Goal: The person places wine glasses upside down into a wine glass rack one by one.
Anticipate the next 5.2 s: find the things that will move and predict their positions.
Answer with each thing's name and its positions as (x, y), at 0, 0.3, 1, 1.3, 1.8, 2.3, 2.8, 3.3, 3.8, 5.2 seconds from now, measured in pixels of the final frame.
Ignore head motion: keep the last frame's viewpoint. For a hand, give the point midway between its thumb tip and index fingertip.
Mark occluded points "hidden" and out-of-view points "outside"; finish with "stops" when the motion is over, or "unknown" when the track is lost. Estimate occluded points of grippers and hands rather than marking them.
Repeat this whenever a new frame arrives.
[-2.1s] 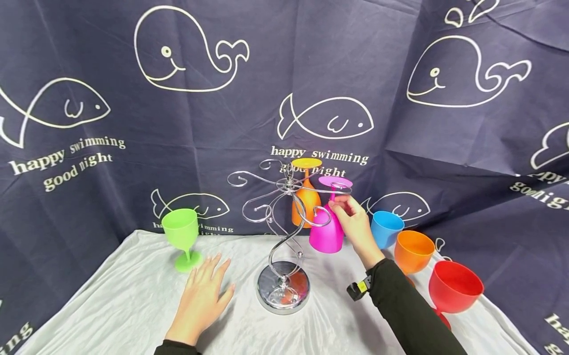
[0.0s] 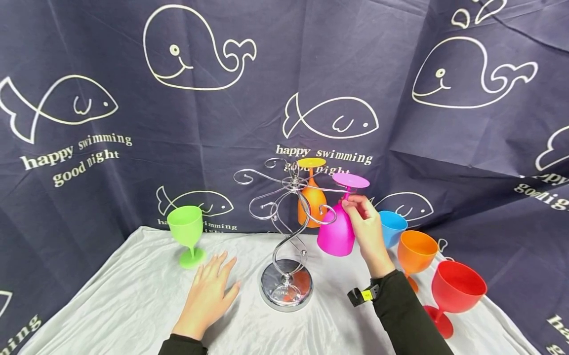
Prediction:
right hand: (344, 202) (340, 203) (338, 208) (341, 216) (334, 244) (326, 261) stops

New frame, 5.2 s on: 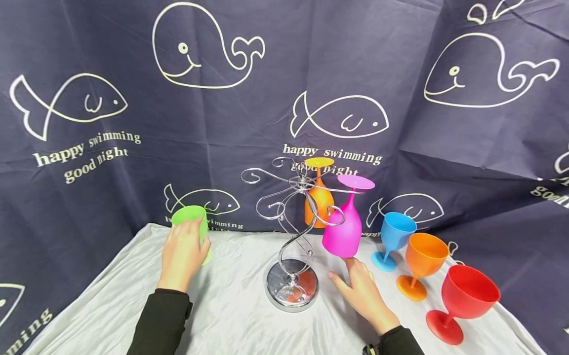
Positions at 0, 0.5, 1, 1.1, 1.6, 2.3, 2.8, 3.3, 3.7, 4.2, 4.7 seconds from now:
green plastic wine glass: (192, 223) (193, 224) (195, 230) (195, 232) (196, 239) (211, 259) (225, 263) (236, 267) (248, 268) (259, 269) (269, 270)
left hand: (198, 228) (196, 230) (192, 241) (192, 244) (193, 247) (196, 257) (198, 261) (206, 265) (218, 269) (230, 272) (241, 275)

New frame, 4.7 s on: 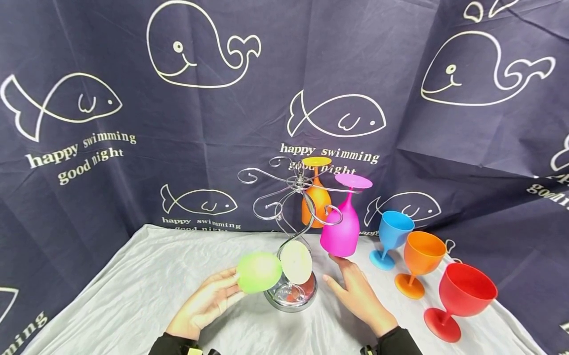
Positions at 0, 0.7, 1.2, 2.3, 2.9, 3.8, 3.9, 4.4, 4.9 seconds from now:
green plastic wine glass: (267, 270) (275, 273) (277, 273) (285, 283) (292, 280) (314, 271) (316, 269) (324, 258) (334, 253)
left hand: (239, 276) (247, 280) (249, 283) (263, 286) (251, 272) (223, 261) stops
right hand: (324, 270) (297, 279) (287, 273) (286, 265) (295, 260) (317, 252) (320, 250) (331, 237) (343, 231)

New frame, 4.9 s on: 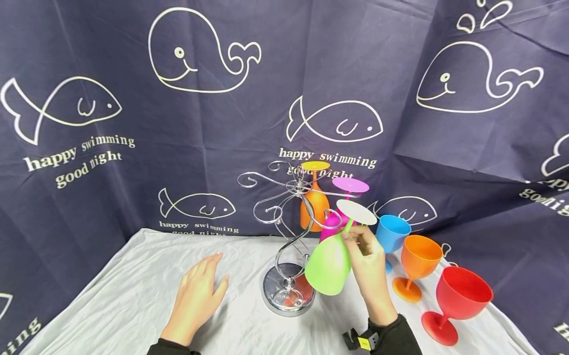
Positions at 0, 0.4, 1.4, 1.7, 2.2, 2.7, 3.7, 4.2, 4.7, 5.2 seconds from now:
green plastic wine glass: (333, 256) (328, 247) (320, 256) stops
red plastic wine glass: (459, 300) (459, 300) (459, 300) (459, 300) (459, 300) (459, 300) (459, 300) (459, 300) (449, 300) (446, 302)
right hand: (342, 234) (333, 225) (321, 235) (326, 237) (326, 240) (338, 242) (412, 263) (440, 278) (448, 286) (447, 286)

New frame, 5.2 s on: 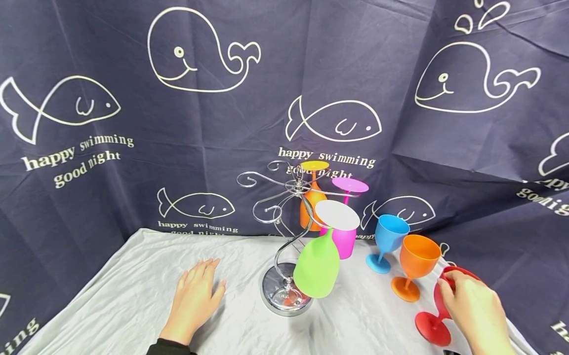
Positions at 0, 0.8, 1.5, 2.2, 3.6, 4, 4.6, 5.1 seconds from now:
red plastic wine glass: (445, 301) (404, 296) (364, 289) (331, 297) (287, 309) (282, 303) (280, 299) (279, 299)
left hand: (216, 272) (216, 272) (215, 272) (214, 273) (219, 274) (236, 271) (273, 283) (276, 283)
right hand: (446, 285) (413, 281) (389, 281) (358, 293) (300, 317) (293, 313) (290, 309) (287, 310)

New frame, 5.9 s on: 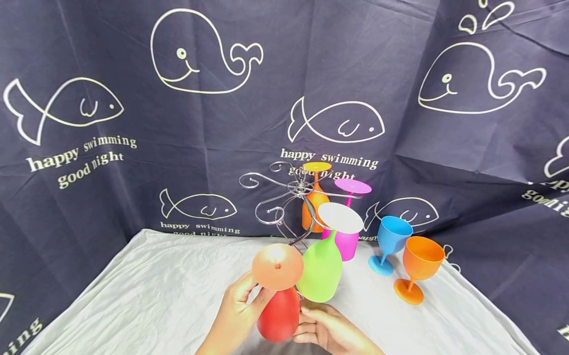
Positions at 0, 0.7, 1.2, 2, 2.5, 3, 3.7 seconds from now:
red plastic wine glass: (278, 302) (271, 297) (264, 293) (261, 291) (256, 288) (230, 249) (234, 213)
left hand: (275, 283) (266, 278) (259, 275) (255, 272) (249, 267) (219, 232) (225, 192)
right hand: (293, 313) (317, 299) (334, 285) (351, 273) (350, 274) (349, 276) (347, 278)

